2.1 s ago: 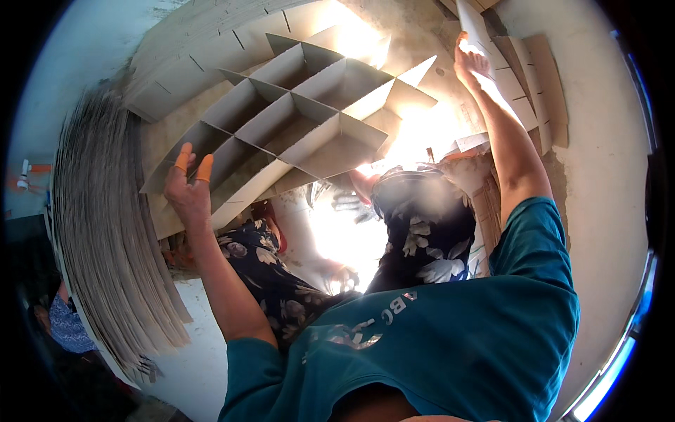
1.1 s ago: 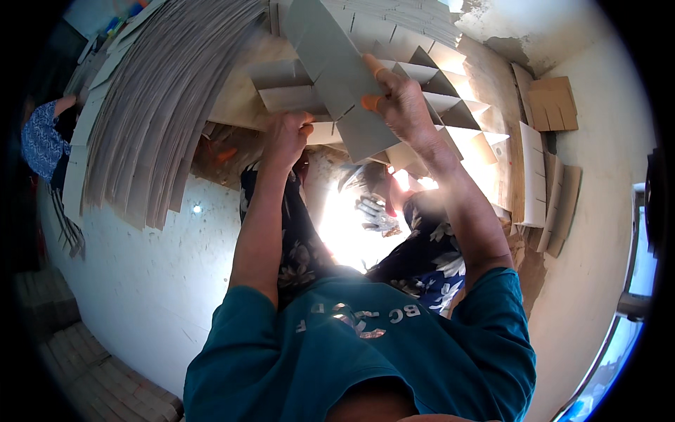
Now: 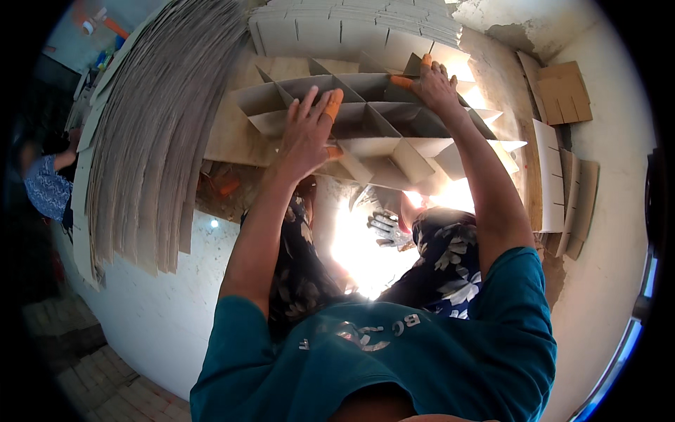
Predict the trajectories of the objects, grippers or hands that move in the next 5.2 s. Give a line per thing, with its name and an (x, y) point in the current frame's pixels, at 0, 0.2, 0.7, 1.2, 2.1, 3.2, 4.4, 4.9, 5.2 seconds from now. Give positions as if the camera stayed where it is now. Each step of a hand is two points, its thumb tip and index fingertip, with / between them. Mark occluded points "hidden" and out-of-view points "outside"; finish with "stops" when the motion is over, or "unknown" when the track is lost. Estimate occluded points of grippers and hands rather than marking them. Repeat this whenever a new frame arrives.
cardboard divider grid: (369, 121) (363, 107) (362, 124) (133, 37) hidden hidden hidden hidden hidden
short slotted cardboard strip: (550, 175) (550, 175) (550, 175) (550, 175) (550, 175) (549, 162) (478, 72) (454, 66) (460, 66)
long slotted cardboard strip: hidden hidden hidden hidden (392, 48) (402, 49) (403, 69) (423, 82) (429, 92)
long slotted cardboard strip: hidden hidden hidden hidden hidden hidden (403, 41) (403, 41) (379, 42)
left hand: (323, 138)/(334, 97) (333, 119)/(339, 82) (342, 131)/(347, 114) (138, 78)/(131, 48) (333, 164)/(343, 148) (404, 56)/(408, 34) (416, 76)/(426, 74) (435, 106)/(443, 98) (408, 62)/(413, 35)
right hand: (394, 80)/(428, 55) (393, 108)/(406, 81) (403, 147)/(402, 135) (486, 156)/(504, 133) (519, 200)/(542, 188) (541, 213)/(551, 215) (481, 100)/(511, 72) (466, 111)/(477, 74) (465, 115)/(483, 81)

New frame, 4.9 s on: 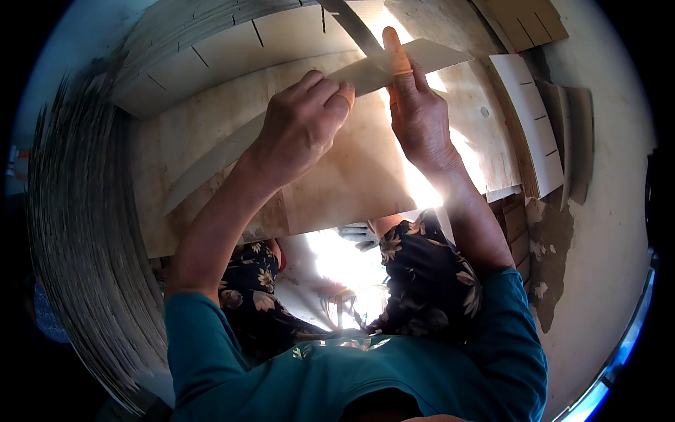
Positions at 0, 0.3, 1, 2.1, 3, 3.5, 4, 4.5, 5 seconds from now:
short slotted cardboard strip: (356, 30) (368, 24) (364, 23) (372, 34) (373, 41) (370, 37) (376, 40) (390, 49) (402, 119)
long slotted cardboard strip: (285, 111) (313, 110) (314, 127) (323, 137) (324, 147) (327, 159) (332, 166) (344, 217) (378, 234)
long slotted cardboard strip: (243, 51) (231, 53) (246, 58) (257, 70) (308, 101) (306, 110) (310, 111) (311, 125) (291, 151)
long slotted cardboard strip: hidden hidden hidden (229, 49) (233, 48) (244, 51) (251, 42) (251, 53) (257, 107)
left hand: (345, 108)/(352, 93) (297, 46)/(288, 8) (280, 36)/(285, 25) (317, 59)/(327, 50) (278, 20)/(279, 5) (282, 23)/(284, 10) (297, 17)/(299, 6) (307, 25)/(309, 11) (304, 79)/(310, 62)
right hand: (400, 89)/(396, 32) (401, 93)/(412, 38) (396, 99)/(409, 41) (410, 108)/(412, 55) (406, 129)/(416, 78) (418, 132)/(418, 78) (420, 135)/(421, 78) (441, 165)/(447, 114) (458, 185)/(454, 138)

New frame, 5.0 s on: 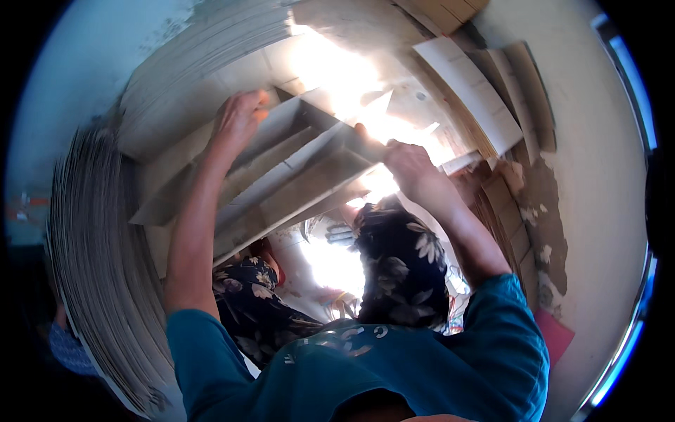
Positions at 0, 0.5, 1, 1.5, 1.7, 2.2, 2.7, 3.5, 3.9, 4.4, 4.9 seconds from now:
short slotted cardboard strip: (325, 118) (338, 128) stops
long slotted cardboard strip: (308, 192) (316, 195) (309, 196) (307, 200) (307, 199) (281, 205) (287, 210) (286, 202) (286, 203) (288, 192) (301, 189)
long slotted cardboard strip: (272, 174) (259, 165) stops
short slotted cardboard strip: (471, 93) (468, 85) (475, 74) (460, 70) (465, 55) (304, 122) (302, 140) (296, 138) (298, 141) (284, 137) (296, 147)
left hand: (260, 110)/(262, 97) (270, 229)/(261, 204) (275, 223)/(265, 199) (277, 221)/(267, 200) (274, 221)/(262, 200) (274, 220)/(270, 209) (276, 215)/(270, 209) (280, 205)/(271, 205) (277, 204)/(270, 200) (277, 200)/(270, 196) (272, 205)/(261, 183)
right hand: (392, 158)/(365, 119) (473, 116)/(491, 104) (486, 121)/(492, 115) (473, 118)/(488, 116) (489, 108)/(496, 96) (380, 139)/(355, 100) (363, 156)/(329, 126) (353, 157)/(321, 114) (358, 160)/(323, 128) (330, 146)/(287, 121) (409, 90)/(413, 65)

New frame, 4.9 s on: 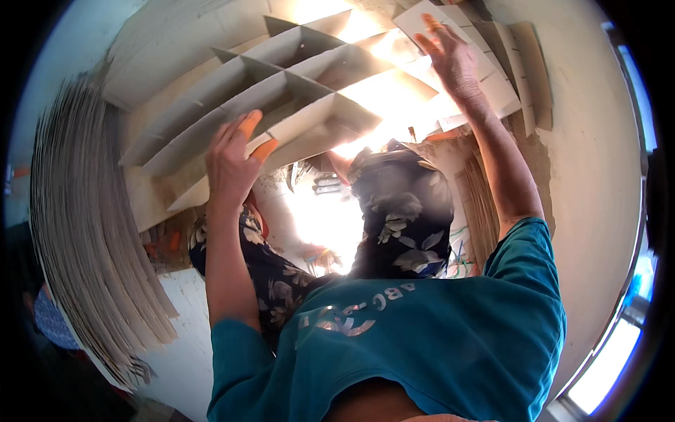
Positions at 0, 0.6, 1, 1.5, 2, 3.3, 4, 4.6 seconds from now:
long slotted cardboard strip: (301, 123) (295, 125) (269, 140) (265, 149) (264, 145) (290, 125) (257, 143) (281, 139)
short slotted cardboard strip: (459, 58) (478, 30) (289, 60) (221, 109) (217, 121) (220, 110) stops
short slotted cardboard strip: hidden hidden (474, 61) (474, 61) (474, 61) (469, 53) (203, 113) (161, 159)
left hand: (267, 141)/(257, 115) (230, 166)/(215, 142) (242, 158)/(234, 144) (245, 155)/(242, 145) (242, 152)/(240, 142) (214, 160)/(197, 143) (198, 178)/(188, 165) (202, 173)/(198, 165)
right hand: (420, 40)/(426, 18) (483, 71)/(483, 49) (380, 61)/(356, 19) (293, 94)/(275, 75) (272, 112)/(238, 93) (480, 91)/(483, 89) (290, 67)/(256, 69) (224, 102)/(203, 108)

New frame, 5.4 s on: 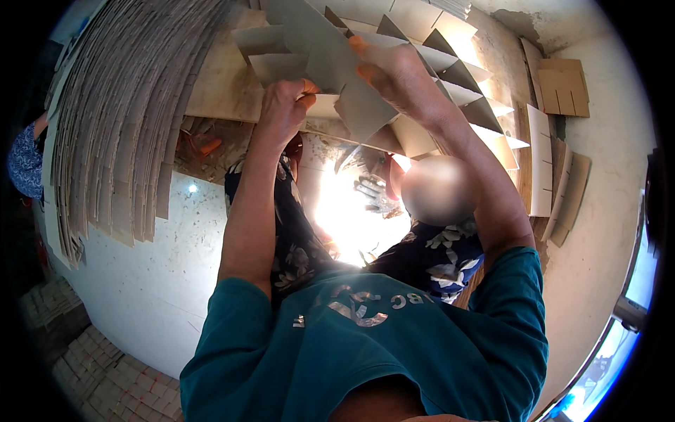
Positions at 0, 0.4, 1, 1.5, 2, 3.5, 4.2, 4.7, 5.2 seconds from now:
short slotted cardboard strip: (466, 82) (466, 82) (466, 82) (467, 78) (481, 98) hidden hidden hidden hidden
long slotted cardboard strip: (345, 78) (345, 78) (345, 78) (384, 86) (371, 88) hidden hidden hidden hidden
short slotted cardboard strip: (420, 63) (420, 63) (420, 63) (434, 85) (431, 85) hidden hidden hidden hidden
short slotted cardboard strip: (364, 47) (364, 47) (364, 47) (386, 82) (387, 84) hidden hidden hidden hidden
short slotted cardboard strip: (329, 65) (317, 61) (323, 53) (327, 75) (349, 72) hidden hidden hidden hidden
left hand: (311, 98)/(314, 90) (312, 98)/(316, 88) (314, 100)/(319, 90) (270, 44)/(264, 33) (330, 111)/(345, 56) (91, 38)/(87, 21) (192, 49)/(186, 21) (341, 133)/(348, 116) (340, 130)/(346, 118)
right hand: (367, 70)/(365, 62) (356, 95)/(349, 74) (359, 112)/(351, 75) (361, 130)/(350, 95) (423, 38)/(439, 21) (506, 156)/(528, 137) (518, 204)/(526, 201) (514, 192)/(526, 196) (526, 193)/(533, 195)

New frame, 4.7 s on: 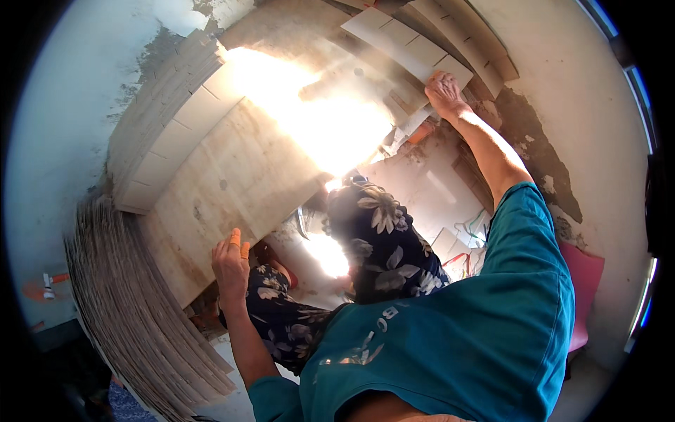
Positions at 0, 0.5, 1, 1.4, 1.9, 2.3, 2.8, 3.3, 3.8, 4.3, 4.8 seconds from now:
short slotted cardboard strip: (406, 45) (395, 42) (358, 18) (234, 72) (232, 75) (229, 77) (228, 89) (224, 89) (212, 97) (217, 93) (220, 98)
long slotted cardboard strip: (181, 132) (181, 132) (181, 132) (186, 139) (190, 132) (207, 144) (240, 162) (258, 171) stops
long slotted cardboard strip: hidden hidden hidden hidden hidden (161, 144) (161, 144) (175, 139) (174, 143) stops
left hand: (246, 245)/(237, 232) (247, 240)/(242, 230) (223, 217)/(210, 204) (197, 131)/(175, 112) (187, 115)/(182, 104) (207, 127)/(211, 117) (243, 144)/(242, 129) (188, 117)/(174, 106) (189, 120)/(189, 115) (196, 120)/(195, 113) (202, 120)/(201, 112)
right hand: (428, 94)/(440, 83) (432, 86)/(440, 78) (398, 50)/(391, 17) (281, 93)/(262, 49) (265, 99)/(249, 60) (264, 102)/(245, 63) (278, 107)/(252, 85) (272, 116)/(254, 93) (255, 121)/(239, 100) (269, 118)/(246, 98) (270, 116)/(244, 97)

